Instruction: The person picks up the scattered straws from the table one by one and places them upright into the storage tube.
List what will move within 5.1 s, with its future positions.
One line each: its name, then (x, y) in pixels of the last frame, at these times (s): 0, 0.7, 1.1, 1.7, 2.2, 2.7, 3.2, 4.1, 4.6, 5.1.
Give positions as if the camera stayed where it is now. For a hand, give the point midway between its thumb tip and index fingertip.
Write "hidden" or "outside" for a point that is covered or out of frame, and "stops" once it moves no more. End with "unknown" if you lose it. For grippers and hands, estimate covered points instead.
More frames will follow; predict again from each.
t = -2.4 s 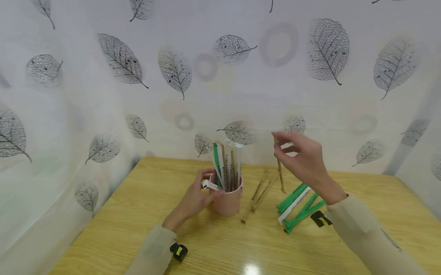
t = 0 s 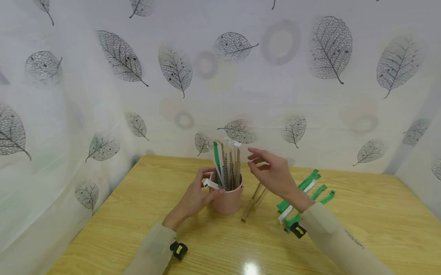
brown paper-wrapped straw: (264, 193) (272, 184) (297, 183) (257, 194) (271, 168) (278, 178) (269, 164) (244, 154) (240, 165) (239, 170)
right hand: (248, 160) (262, 206) (264, 209) (259, 193) (268, 169) (273, 161) (270, 142) (248, 131) (242, 150) (240, 163)

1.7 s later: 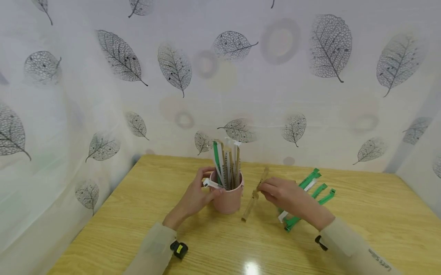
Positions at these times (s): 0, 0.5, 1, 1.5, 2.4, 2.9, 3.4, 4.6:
brown paper-wrapped straw: (257, 193) (271, 167) (278, 177) (269, 163) (244, 153) (240, 164) stops
right hand: (259, 193) (268, 168) (273, 160) (270, 141) (248, 130) (242, 149) (239, 162) (254, 211)

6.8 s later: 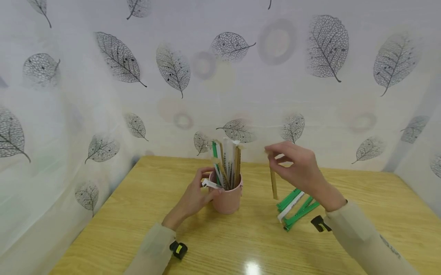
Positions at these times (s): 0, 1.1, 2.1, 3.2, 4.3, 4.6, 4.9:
brown paper-wrapped straw: (273, 174) (245, 154) (239, 168) stops
white paper-wrapped straw: (295, 201) (295, 201) (295, 201) (287, 210) (275, 182) (284, 176) (281, 174)
right hand: (268, 156) (249, 127) (237, 161) (284, 216) (276, 188) (280, 168) (278, 160)

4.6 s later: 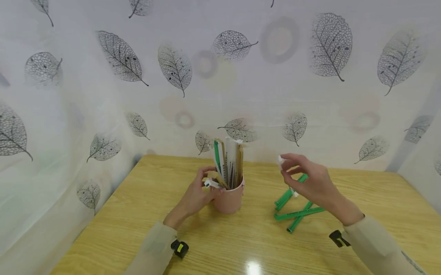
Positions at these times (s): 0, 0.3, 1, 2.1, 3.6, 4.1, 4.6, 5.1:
white paper-wrapped straw: (287, 176) (284, 174) (267, 156) (241, 154) (243, 166) stops
green paper-wrapped straw: (308, 212) (308, 212) (308, 212) (308, 212) (308, 212) (308, 212) (288, 217) (289, 215)
right hand: (282, 167) (280, 160) (269, 136) (242, 135) (254, 166) (277, 209) (285, 218) (283, 216)

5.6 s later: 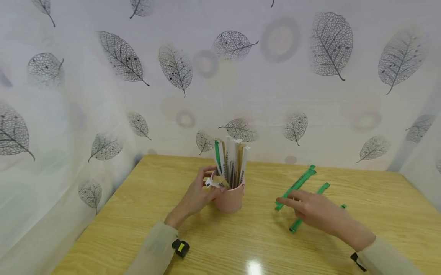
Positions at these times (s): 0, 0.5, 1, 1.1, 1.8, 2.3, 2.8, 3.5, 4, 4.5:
green paper-wrapped straw: (281, 200) (290, 173) (287, 170) (284, 168) (251, 148) (243, 153) (242, 162) (242, 169) stops
right hand: (285, 204) (292, 178) (282, 154) (278, 151) (256, 128) (245, 135) (243, 151) (244, 162) (265, 176) (292, 220)

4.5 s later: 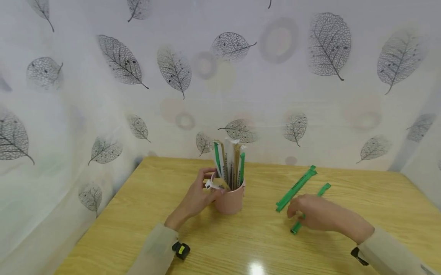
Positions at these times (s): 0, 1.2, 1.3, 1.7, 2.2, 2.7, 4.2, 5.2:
green paper-wrapped straw: (302, 218) (290, 202) (290, 196) (303, 187) (303, 183) (287, 165) (243, 160) (243, 165)
right hand: (293, 221) (289, 205) (290, 201) (290, 183) (292, 168) (287, 142) (244, 145) (253, 161)

